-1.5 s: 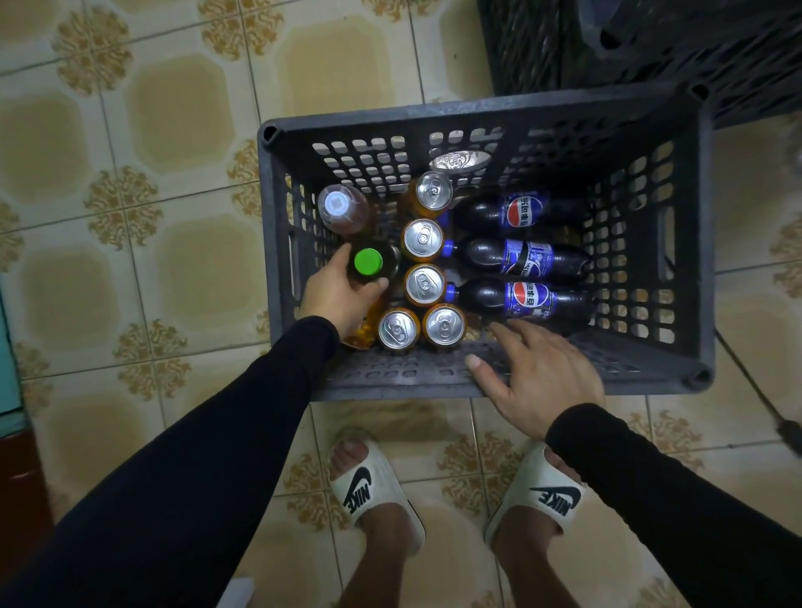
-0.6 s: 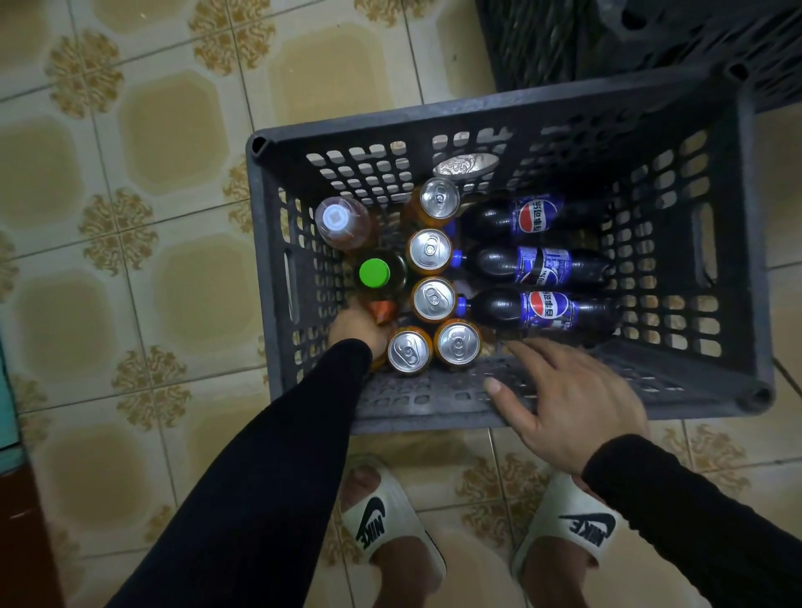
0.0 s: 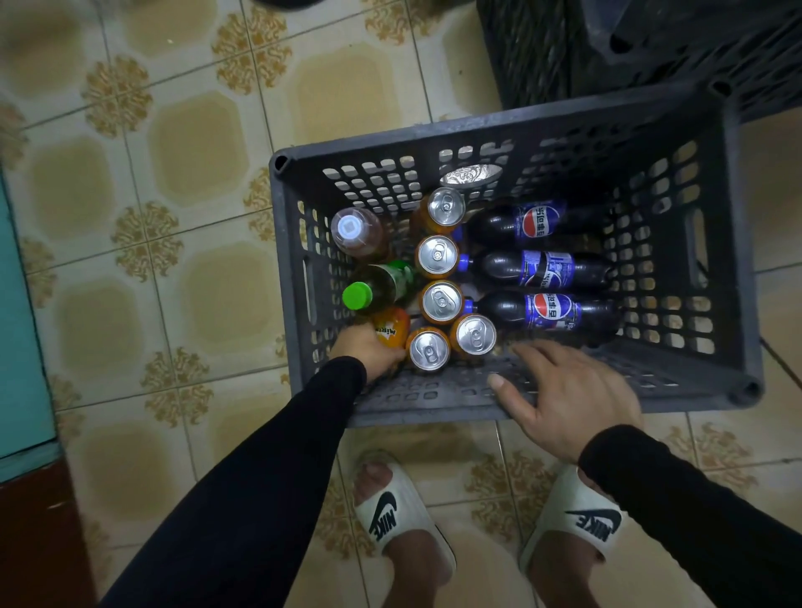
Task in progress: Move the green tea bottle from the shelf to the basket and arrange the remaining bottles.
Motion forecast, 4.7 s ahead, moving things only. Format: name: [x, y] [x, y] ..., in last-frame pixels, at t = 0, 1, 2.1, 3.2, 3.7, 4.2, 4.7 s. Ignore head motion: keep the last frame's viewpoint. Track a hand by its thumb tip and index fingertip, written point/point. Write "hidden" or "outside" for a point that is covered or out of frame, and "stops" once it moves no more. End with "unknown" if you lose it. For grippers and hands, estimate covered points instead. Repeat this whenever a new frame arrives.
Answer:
orange soda can: [388, 328] [380, 344] hidden hidden hidden hidden hidden
left hand: [406, 353]/[390, 344] [389, 355]/[367, 332] unknown

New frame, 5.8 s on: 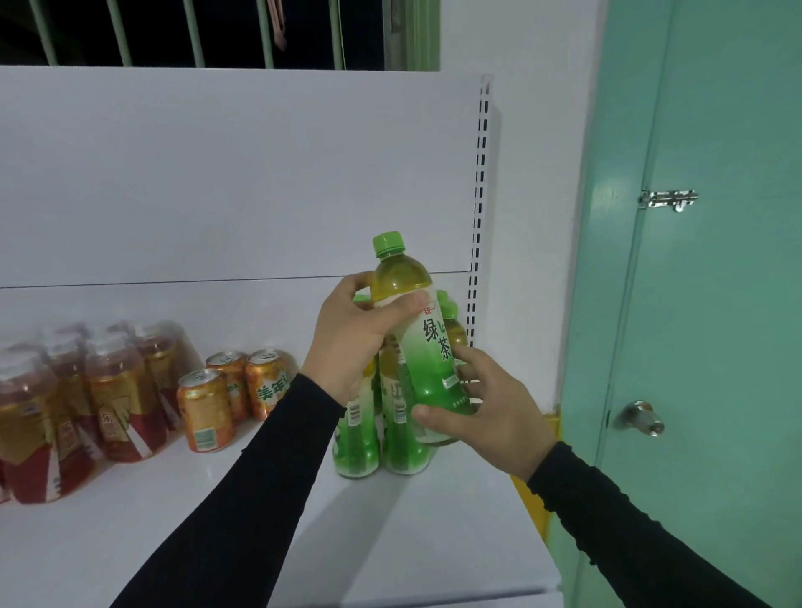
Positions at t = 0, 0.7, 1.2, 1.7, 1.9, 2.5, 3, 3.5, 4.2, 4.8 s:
green tea bottle: [420, 341] [412, 336] [415, 339] [409, 338] [408, 340] [405, 338] [391, 336] [291, 330] [243, 358] [241, 358]
left hand: [423, 295]/[393, 276] [411, 291]/[382, 278] [402, 297]/[391, 278] [413, 301]/[389, 284] [397, 292]/[386, 282] [399, 289]/[385, 282] [387, 293]/[362, 270] [305, 324]/[262, 284] [227, 326]/[236, 337] [256, 368]/[211, 308]
right hand: [410, 414]/[431, 353] [407, 407]/[415, 354] [438, 396]/[418, 372] [419, 414]/[430, 357] [431, 405]/[422, 364] [416, 407]/[414, 366] [401, 426]/[413, 355] [308, 395]/[332, 324] [219, 410]/[263, 316] [252, 393]/[260, 357]

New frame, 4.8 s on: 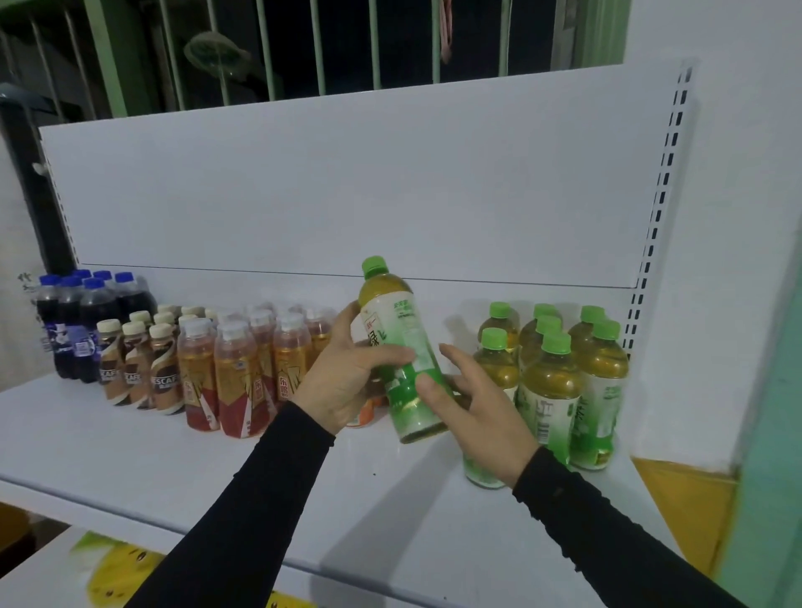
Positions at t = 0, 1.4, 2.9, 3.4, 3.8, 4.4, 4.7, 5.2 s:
green tea bottle: [402, 351] [405, 400] [482, 348] stops
green tea bottle: [535, 352] [535, 352] [535, 352] [535, 352] [535, 352] [538, 337] [546, 292] [571, 203]
left hand: [414, 362]/[377, 303] [418, 338]/[415, 326] [507, 333]/[505, 324] [507, 319]/[505, 314] [561, 318]/[554, 296] [561, 316]/[557, 302] [557, 232]/[554, 221] [555, 114]/[555, 97]
right hand: [416, 385]/[422, 353] [408, 445]/[419, 392] [557, 525]/[594, 485] [561, 524]/[596, 484] [565, 518]/[595, 484] [596, 427]/[606, 411] [605, 368]/[613, 354] [595, 297]/[637, 254]

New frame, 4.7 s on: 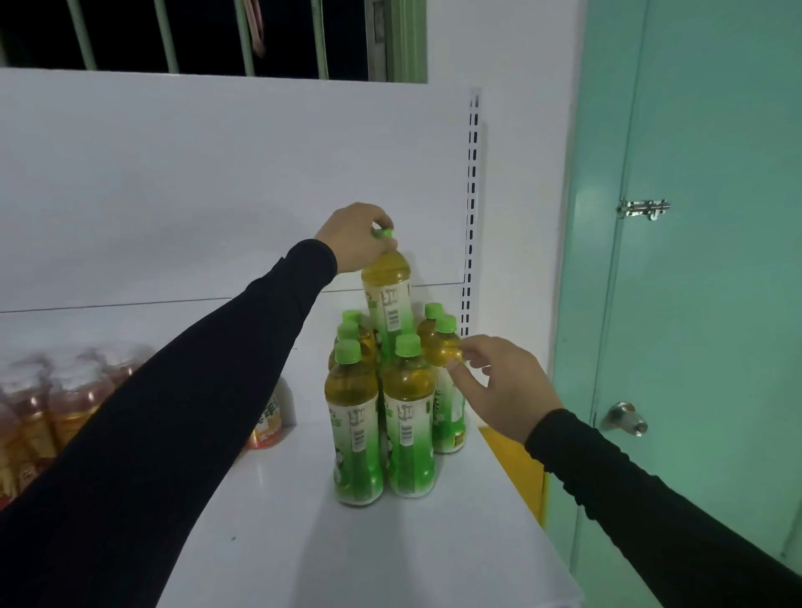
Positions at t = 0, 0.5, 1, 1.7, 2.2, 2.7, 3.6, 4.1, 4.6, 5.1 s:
green tea bottle: [390, 301] [399, 217] [440, 284] [428, 314] [436, 310] [436, 308] [433, 317] [430, 312] [426, 324] [426, 302]
left hand: [394, 238]/[390, 228] [375, 123]/[373, 106] [437, 171]/[417, 160] [414, 255]/[410, 267] [419, 256]/[420, 265] [425, 256]/[400, 250] [417, 268]/[409, 267] [419, 262]/[393, 252] [420, 282]/[389, 262] [457, 321]/[376, 239]
right hand: [450, 361]/[454, 347] [433, 300]/[461, 255] [422, 354]/[447, 299] [435, 378]/[436, 336] [453, 390]/[438, 343] [433, 393]/[438, 342] [458, 374]/[429, 352] [431, 385]/[433, 343] [432, 399]/[426, 350] [437, 354]/[441, 313]

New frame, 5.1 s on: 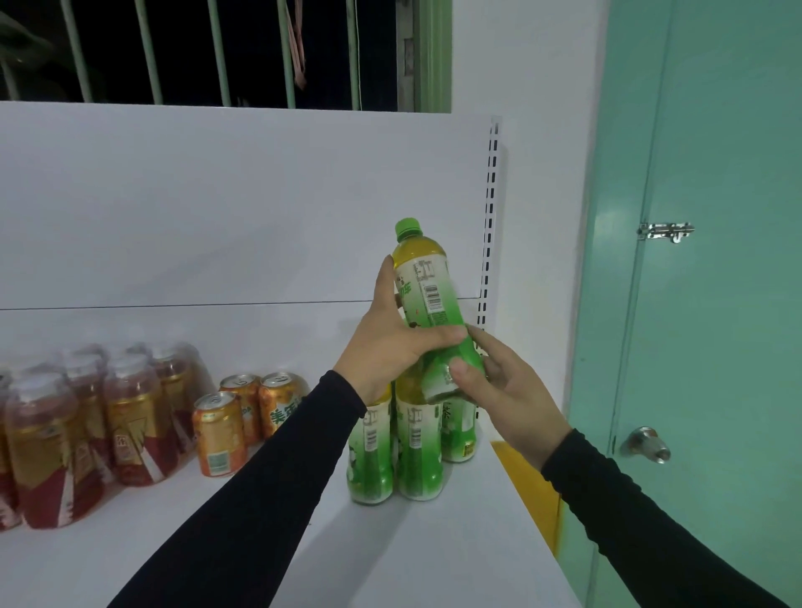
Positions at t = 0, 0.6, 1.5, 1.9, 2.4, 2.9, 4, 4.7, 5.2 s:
green tea bottle: [434, 311] [444, 296] [455, 323] [506, 363] [519, 380] [507, 354] [420, 312] [413, 360] [421, 359]
left hand: [464, 330]/[394, 253] [429, 279]/[426, 290] [469, 338]/[432, 267] [511, 376]/[491, 307] [516, 402]/[503, 332] [483, 289]/[479, 265] [420, 262]/[416, 249] [423, 339]/[421, 328] [456, 323]/[446, 311]
right hand: [443, 359]/[450, 323] [418, 350]/[451, 289] [452, 393]/[455, 349] [481, 423]/[501, 372] [490, 433]/[513, 383] [485, 419]/[497, 366] [447, 514]/[466, 467] stops

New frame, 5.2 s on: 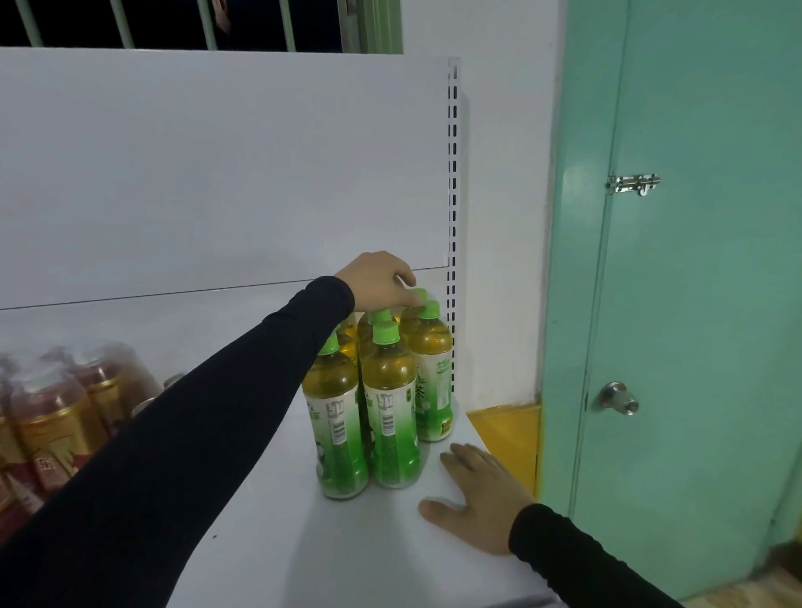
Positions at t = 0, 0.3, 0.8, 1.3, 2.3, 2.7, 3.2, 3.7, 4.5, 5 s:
green tea bottle: [432, 372] [433, 371] [465, 367] [494, 390] [508, 378] [490, 380] [494, 382] [493, 376] [498, 379] [511, 371]
left hand: [424, 296]/[413, 283] [444, 320]/[438, 301] [466, 295]/[458, 277] [495, 304]/[481, 284] [503, 337]/[490, 327] [494, 338]/[467, 329] [482, 337]/[472, 328] [476, 331]/[467, 320] [484, 332]/[464, 317] [515, 343]/[476, 303]
right hand: [428, 501]/[441, 444] [429, 479]/[444, 445] [461, 413]/[494, 380] [491, 427]/[492, 403] [529, 411]/[508, 402] [495, 444]/[513, 399] [532, 423]/[507, 409] [521, 433]/[511, 402] [538, 436]/[509, 418] [516, 435]/[520, 391]

